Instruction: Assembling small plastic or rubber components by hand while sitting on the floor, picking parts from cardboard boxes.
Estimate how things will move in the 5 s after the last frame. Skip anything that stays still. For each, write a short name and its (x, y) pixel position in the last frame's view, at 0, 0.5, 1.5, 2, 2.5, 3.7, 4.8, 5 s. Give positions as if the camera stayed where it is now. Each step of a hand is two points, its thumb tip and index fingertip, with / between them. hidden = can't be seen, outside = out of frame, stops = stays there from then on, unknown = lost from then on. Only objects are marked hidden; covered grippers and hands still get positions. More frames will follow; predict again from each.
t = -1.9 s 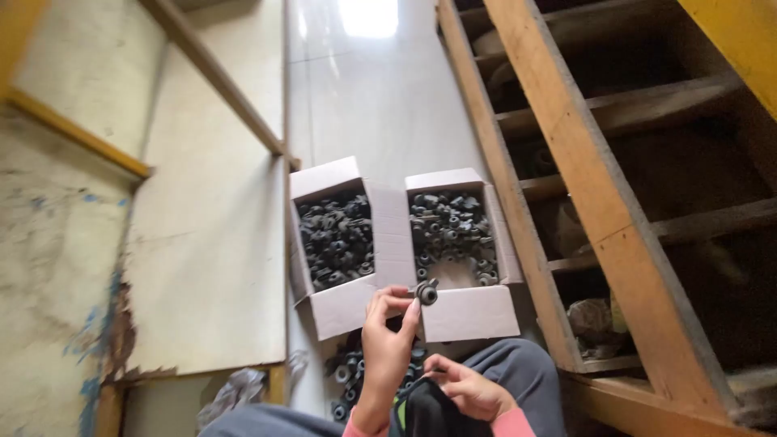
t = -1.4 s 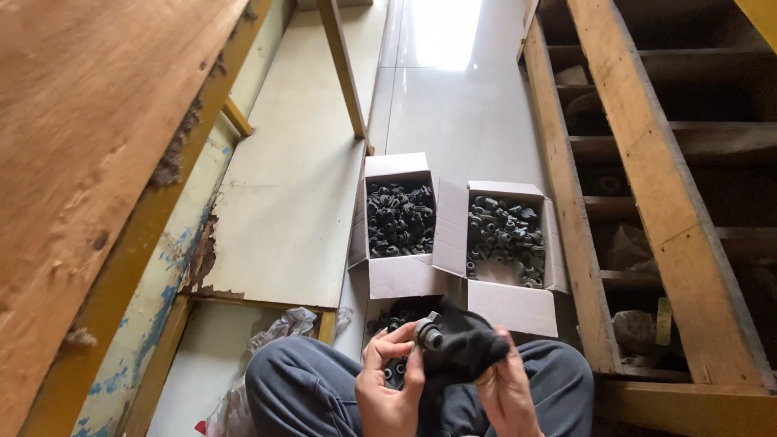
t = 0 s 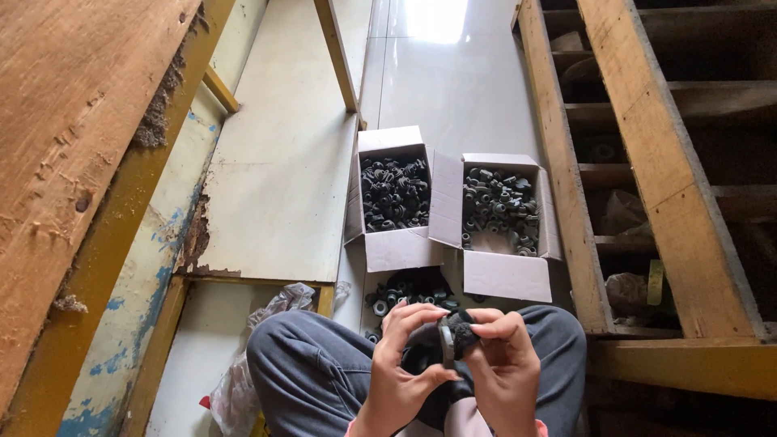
small gray flanged threaded fitting: (446, 342) (430, 336) (431, 332) (438, 343) (427, 340) (430, 356) (427, 352) (427, 348)
black and lime-green cloth: (459, 337) (443, 340) (450, 333) (454, 339) (443, 345) (449, 356) (446, 356) (445, 347)
left hand: (459, 374)/(441, 317) (447, 363)/(423, 315) (446, 354)/(429, 308) (447, 370)/(438, 318) (423, 368)/(430, 313) (417, 384)/(438, 332) (426, 379)/(431, 326) (428, 375)/(429, 325)
right hand: (467, 341)/(476, 337) (453, 351)/(450, 345) (447, 330)/(439, 322) (457, 311)/(451, 309) (454, 347)/(443, 331) (465, 349)/(449, 353) (470, 347)/(448, 348) (462, 358)/(444, 360)

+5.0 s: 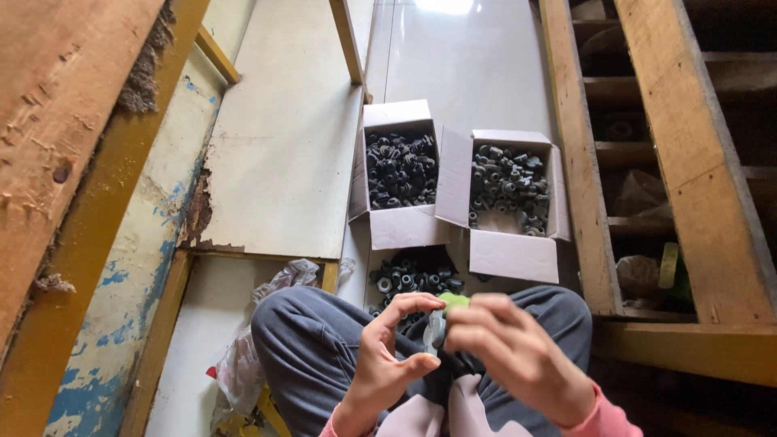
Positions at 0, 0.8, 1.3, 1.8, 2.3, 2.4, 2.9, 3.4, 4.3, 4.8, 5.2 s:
small gray flanged threaded fitting: (435, 330) (435, 337) (432, 343) (433, 336) (437, 350) (436, 352) (433, 347) (438, 326) (440, 318) (434, 314) (437, 321)
black and lime-green cloth: (453, 330) (462, 336) (450, 341) (450, 337) (455, 353) (456, 353) (450, 355) (450, 360) (453, 324) (456, 315) (451, 325)
left hand: (435, 359)/(436, 306) (425, 368)/(437, 308) (426, 375)/(439, 316) (426, 367)/(439, 309) (434, 388)/(441, 319) (429, 390)/(442, 321) (425, 388)/(442, 319) (447, 362)/(436, 292) (453, 354)/(440, 283) (445, 340)/(423, 288) (443, 354)/(432, 308)
right hand: (471, 342)/(452, 343) (487, 324)/(468, 328) (476, 344)/(456, 346) (463, 329)/(456, 332) (450, 323)/(450, 322) (450, 325)/(450, 324) (451, 332)/(444, 331) (448, 326)/(433, 314) (460, 328)/(458, 321) (452, 339)/(445, 334) (459, 333)/(445, 324)

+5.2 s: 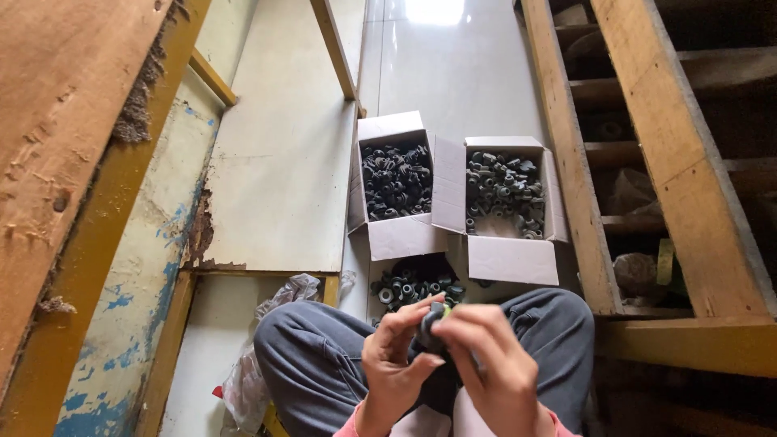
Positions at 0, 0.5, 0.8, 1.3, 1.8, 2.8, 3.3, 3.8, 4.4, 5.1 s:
small gray flanged threaded fitting: (430, 328) (436, 331) (441, 340) (433, 332) (432, 329) (423, 329) (421, 333) (422, 334) (420, 322) (446, 323)
black and lime-green cloth: (443, 330) (447, 334) (449, 345) (450, 339) (449, 333) (433, 345) (442, 342) (436, 345) (442, 335) (434, 342)
left hand: (438, 360)/(426, 315) (441, 360)/(427, 320) (451, 377)/(433, 331) (431, 357)/(404, 290) (423, 352)/(425, 308) (418, 339)/(416, 324) (423, 342)/(416, 314) (427, 344)/(424, 319) (406, 334)/(420, 305) (439, 337)/(428, 333)
right hand: (451, 338)/(438, 329) (456, 324)/(445, 314) (472, 335)/(450, 322) (460, 322)/(445, 309) (454, 313)/(449, 297) (441, 332)/(430, 314) (455, 319)/(442, 324) (443, 334)/(434, 323) (457, 327)/(445, 314) (450, 337)/(462, 334)

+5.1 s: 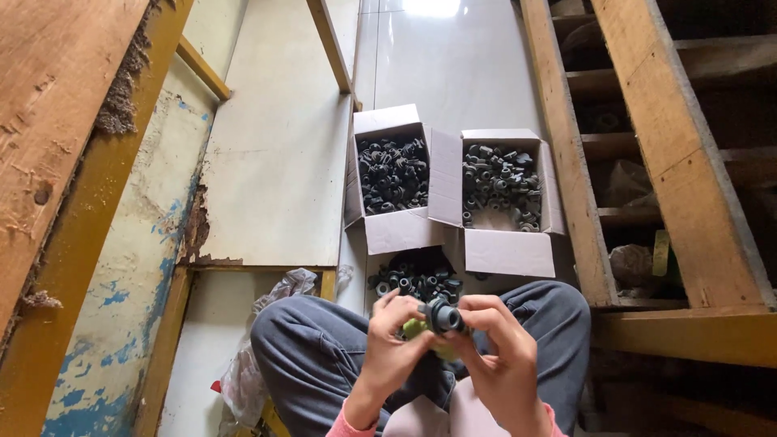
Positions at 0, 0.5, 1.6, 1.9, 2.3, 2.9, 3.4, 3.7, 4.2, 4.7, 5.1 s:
small gray flanged threaded fitting: (443, 317) (416, 327) (428, 326) (426, 319) (420, 335) (425, 337) (446, 348) (433, 333) (440, 318) (436, 329) (432, 329)
black and lime-green cloth: (431, 336) (436, 329) (444, 340) (470, 327) (435, 339) (438, 345) (469, 343) (446, 336) (445, 341) (435, 343) (444, 344)
left hand: (437, 331)/(425, 327) (421, 345)/(416, 323) (438, 343)/(426, 334) (429, 336)/(423, 324) (429, 357)/(432, 338) (439, 355)/(427, 350) (438, 366)/(447, 333) (437, 345)/(425, 327) (441, 336)/(427, 318) (439, 355)/(430, 302) (425, 351)/(427, 312)
right hand: (447, 331)/(458, 327) (432, 342)/(448, 337) (458, 339)/(451, 335) (508, 310)/(516, 311) (449, 359)/(428, 326) (454, 352)/(425, 335) (504, 333)/(487, 321) (448, 351)/(444, 303) (453, 331)/(451, 313) (459, 344)/(440, 326) (451, 339)/(448, 337)

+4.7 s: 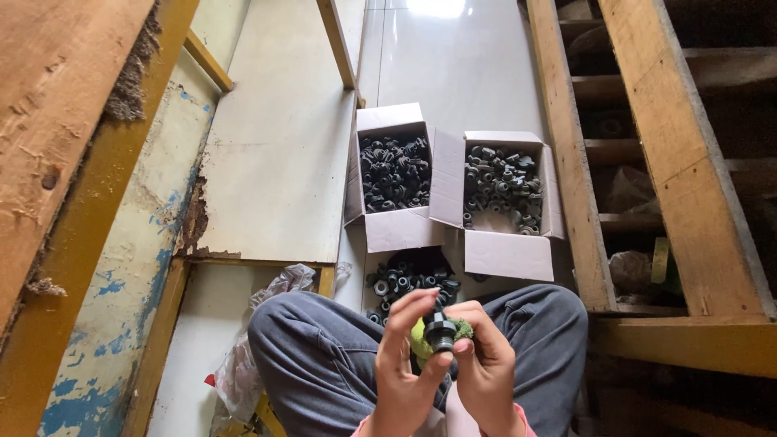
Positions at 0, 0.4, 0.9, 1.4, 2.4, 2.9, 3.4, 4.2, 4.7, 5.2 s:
small gray flanged threaded fitting: (439, 329) (434, 328) (438, 329) (404, 323) (417, 322) (417, 320) (419, 322) (422, 309) (433, 316) (424, 322)
black and lime-green cloth: (437, 342) (446, 344) (451, 318) (414, 318) (427, 317) (427, 312) (432, 333) (433, 338) (433, 332) (464, 317)
left hand: (443, 355)/(434, 301) (428, 350)/(431, 312) (440, 345)/(399, 273) (430, 340)/(386, 278) (425, 343)/(397, 320) (415, 334)/(412, 306) (414, 332)/(403, 294) (441, 351)/(428, 336) (423, 349)/(418, 292) (422, 338)/(416, 310)
right hand: (462, 344)/(442, 326) (453, 339)/(450, 337) (465, 341)/(454, 311) (438, 336)/(417, 321) (440, 328)/(432, 310) (439, 337)/(425, 283) (462, 337)/(461, 321) (440, 307)/(435, 301) (461, 309)/(449, 306) (498, 306)/(492, 285)

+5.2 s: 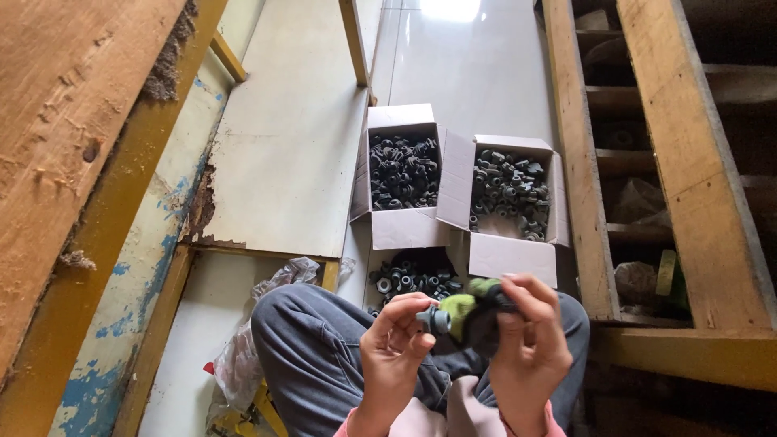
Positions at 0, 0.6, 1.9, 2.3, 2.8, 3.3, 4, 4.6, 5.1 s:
small gray flanged threaded fitting: (433, 320) (427, 311) (412, 315) (419, 318) (426, 330) (419, 315) (425, 322) (419, 316) (431, 318)
black and lime-green cloth: (475, 317) (442, 324) (432, 300) (437, 316) (445, 332) (439, 331) (446, 327) (453, 334) (457, 340)
left hand: (431, 335)/(426, 307) (426, 329)/(429, 299) (412, 331)/(406, 313) (423, 329)/(418, 309) (421, 336)/(421, 327) (414, 327)/(402, 310) (415, 330)/(418, 310) (412, 326)/(407, 304) (427, 324)/(447, 310)
right hand: (510, 308)/(504, 287) (448, 313)/(446, 298) (450, 333)/(434, 308) (435, 339)/(431, 313) (452, 315)/(435, 300) (464, 312)/(449, 295) (448, 328)/(439, 301) (486, 320)/(461, 308) (476, 320)/(497, 293)

